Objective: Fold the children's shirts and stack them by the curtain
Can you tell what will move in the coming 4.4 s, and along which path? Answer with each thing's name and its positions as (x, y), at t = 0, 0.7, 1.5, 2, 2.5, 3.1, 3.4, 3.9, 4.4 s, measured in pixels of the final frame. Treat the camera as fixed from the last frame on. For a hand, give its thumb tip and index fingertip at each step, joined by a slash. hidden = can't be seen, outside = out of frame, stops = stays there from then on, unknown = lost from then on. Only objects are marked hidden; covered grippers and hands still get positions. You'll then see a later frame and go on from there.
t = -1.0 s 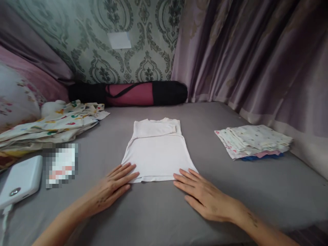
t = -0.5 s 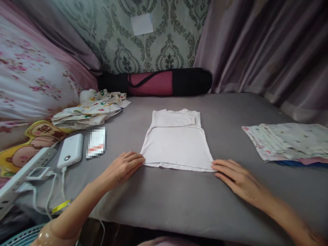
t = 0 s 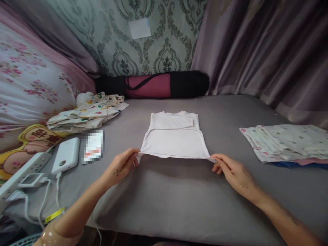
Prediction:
plain white children's shirt: (175, 137) (175, 141) (176, 129) (176, 126) stops
left hand: (136, 156)/(141, 155) (135, 162)/(145, 161) (150, 118)/(150, 119) (153, 116)/(154, 113) (149, 116)/(146, 119) (149, 133)/(147, 137) (146, 133)/(144, 135) (175, 125)/(173, 120) (168, 122)/(163, 118)
right hand: (218, 161)/(211, 159) (226, 167)/(210, 164) (205, 121)/(202, 121) (201, 117)/(199, 115) (205, 117)/(202, 122) (201, 136)/(204, 141) (203, 135)/(206, 141) (177, 126)/(173, 120) (180, 123)/(182, 117)

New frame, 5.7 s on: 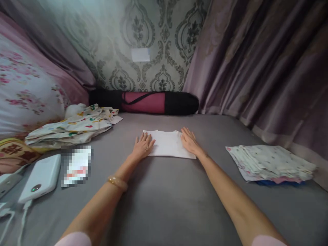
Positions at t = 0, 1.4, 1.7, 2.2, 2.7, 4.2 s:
left hand: (154, 141)/(151, 136) (149, 141)/(149, 137) (148, 140)/(149, 136) (135, 135)/(140, 133) (135, 135)/(140, 133) (151, 145)/(151, 140)
right hand: (182, 136)/(181, 130) (160, 139)/(162, 132) (159, 140)/(161, 134) (152, 139)/(155, 133) (144, 137)/(146, 131) (159, 143)/(160, 136)

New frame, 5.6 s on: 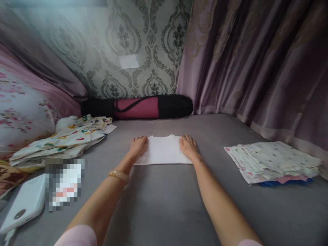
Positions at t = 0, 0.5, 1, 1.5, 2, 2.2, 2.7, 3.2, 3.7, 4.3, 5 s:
plain white children's shirt: (164, 150) (164, 150) (165, 138) (160, 159) stops
left hand: (147, 141)/(148, 140) (145, 140)/(146, 138) (142, 127)/(143, 124) (135, 168)/(141, 166) (144, 164)/(148, 157) (156, 157)/(157, 148) (159, 158)/(157, 149) (150, 153)/(147, 148) (138, 156)/(137, 150) (129, 154)/(133, 150) (126, 153)/(131, 150)
right hand: (181, 140)/(181, 137) (183, 139)/(181, 135) (189, 128)/(188, 124) (191, 165)/(184, 164) (181, 158)/(174, 151) (163, 157)/(160, 146) (161, 158)/(159, 149) (169, 153)/(170, 146) (175, 150)/(178, 143) (156, 151)/(158, 144) (135, 152)/(138, 144)

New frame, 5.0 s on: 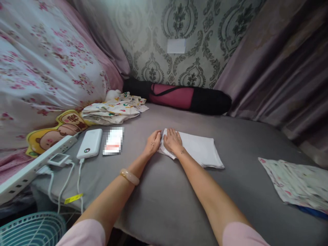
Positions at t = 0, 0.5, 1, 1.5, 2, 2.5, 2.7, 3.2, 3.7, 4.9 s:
left hand: (159, 133)/(163, 131) (158, 132)/(161, 131) (168, 143)/(168, 134) (168, 143)/(168, 137) (180, 146)/(178, 138) (177, 146)/(174, 137) (176, 146)/(173, 137) (190, 143)/(188, 136) (185, 139)/(182, 134) unknown
right hand: (165, 135)/(168, 129) (160, 137)/(164, 131) (180, 139)/(182, 132) (186, 141)/(188, 134) (196, 146)/(197, 139) (198, 148)/(200, 141) (201, 149)/(200, 142) (199, 144)/(197, 137) (201, 142)/(202, 137) (212, 153)/(212, 154)

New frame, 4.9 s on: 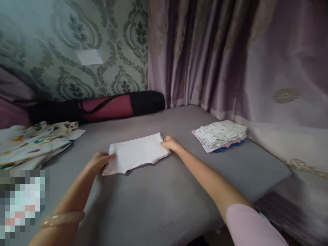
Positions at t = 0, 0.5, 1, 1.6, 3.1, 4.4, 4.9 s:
plain white children's shirt: (137, 152) (140, 152) (205, 128) (242, 117) (197, 127) stops
right hand: (161, 144)/(163, 145) (159, 145)/(160, 144) (214, 127)/(209, 122) (247, 114)/(240, 110) (210, 128)/(210, 124) unknown

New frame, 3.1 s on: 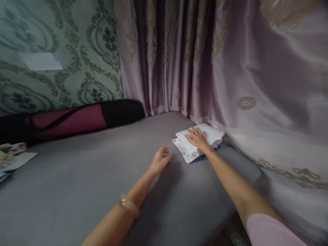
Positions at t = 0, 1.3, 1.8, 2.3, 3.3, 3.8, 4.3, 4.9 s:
colorful number-print children's shirt: (10, 154) (10, 154) (10, 154) (10, 154) (53, 141) (91, 153) (140, 164) (134, 175)
left hand: (173, 155)/(169, 148) (75, 182)/(80, 174) outside outside outside (7, 145)/(20, 132) (79, 159)/(84, 156) (99, 159)/(105, 160)

